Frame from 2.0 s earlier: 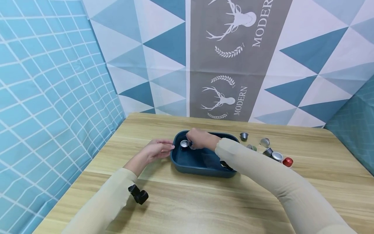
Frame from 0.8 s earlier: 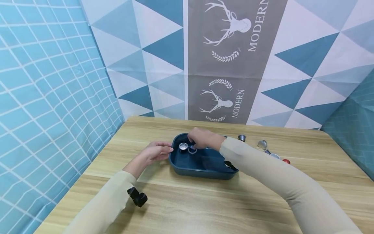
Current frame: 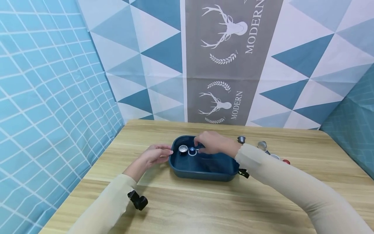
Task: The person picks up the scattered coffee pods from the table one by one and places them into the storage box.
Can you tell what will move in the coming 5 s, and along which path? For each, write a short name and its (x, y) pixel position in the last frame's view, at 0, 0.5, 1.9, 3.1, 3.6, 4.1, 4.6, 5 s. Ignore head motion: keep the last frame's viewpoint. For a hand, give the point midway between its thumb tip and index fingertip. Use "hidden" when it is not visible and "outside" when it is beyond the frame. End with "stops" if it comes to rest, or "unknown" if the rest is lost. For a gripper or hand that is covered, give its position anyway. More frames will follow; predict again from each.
right hand: (195, 150) (198, 150) (218, 156) (243, 160) (257, 166) (273, 175) (282, 188) (288, 194)

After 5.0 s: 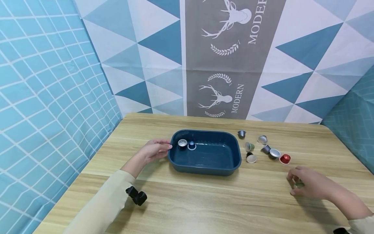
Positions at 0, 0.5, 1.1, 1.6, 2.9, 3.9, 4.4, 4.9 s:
olive green coffee pod: (299, 185) (295, 185) (281, 175) (274, 169) (253, 157) (242, 148) (237, 145) (233, 142)
right hand: (289, 189) (290, 190) (276, 182) (267, 175) (248, 162) (235, 152) (231, 150) (226, 146)

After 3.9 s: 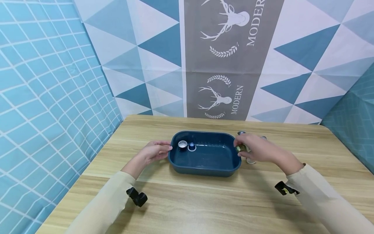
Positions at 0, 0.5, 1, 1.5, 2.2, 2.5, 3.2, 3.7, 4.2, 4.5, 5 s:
olive green coffee pod: (241, 148) (236, 145) (232, 142) (224, 138) (216, 134) (213, 134) (204, 137) (198, 142) (197, 146) stops
right hand: (235, 153) (231, 150) (226, 147) (217, 143) (209, 138) (205, 138) (198, 142) (195, 146) (196, 149) stops

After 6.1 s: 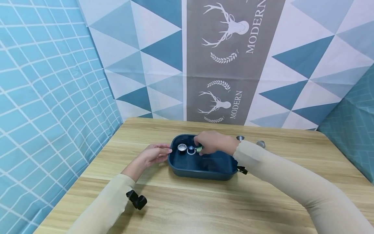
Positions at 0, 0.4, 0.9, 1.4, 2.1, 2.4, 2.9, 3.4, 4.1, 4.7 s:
right hand: (196, 152) (198, 153) (198, 154) (202, 152) (220, 150) (228, 151) (238, 150) (243, 153) (244, 161) (245, 164)

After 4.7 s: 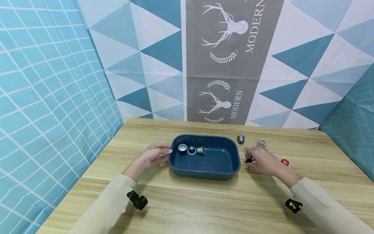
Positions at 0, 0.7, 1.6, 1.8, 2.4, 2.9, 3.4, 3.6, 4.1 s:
black coffee pod: (250, 161) (251, 163) (248, 157) (248, 155) (246, 152) (245, 150) (243, 148) (241, 148) (236, 146)
right hand: (245, 164) (246, 166) (243, 160) (242, 157) (240, 154) (239, 152) (237, 151) (236, 150) (229, 149)

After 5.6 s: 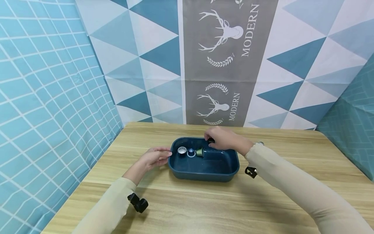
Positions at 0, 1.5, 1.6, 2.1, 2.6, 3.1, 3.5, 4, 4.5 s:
black coffee pod: (210, 140) (204, 146) (203, 146) (206, 152) stops
right hand: (205, 144) (201, 149) (201, 149) (201, 149) (198, 150) (199, 150) (200, 149) (199, 148) (208, 148)

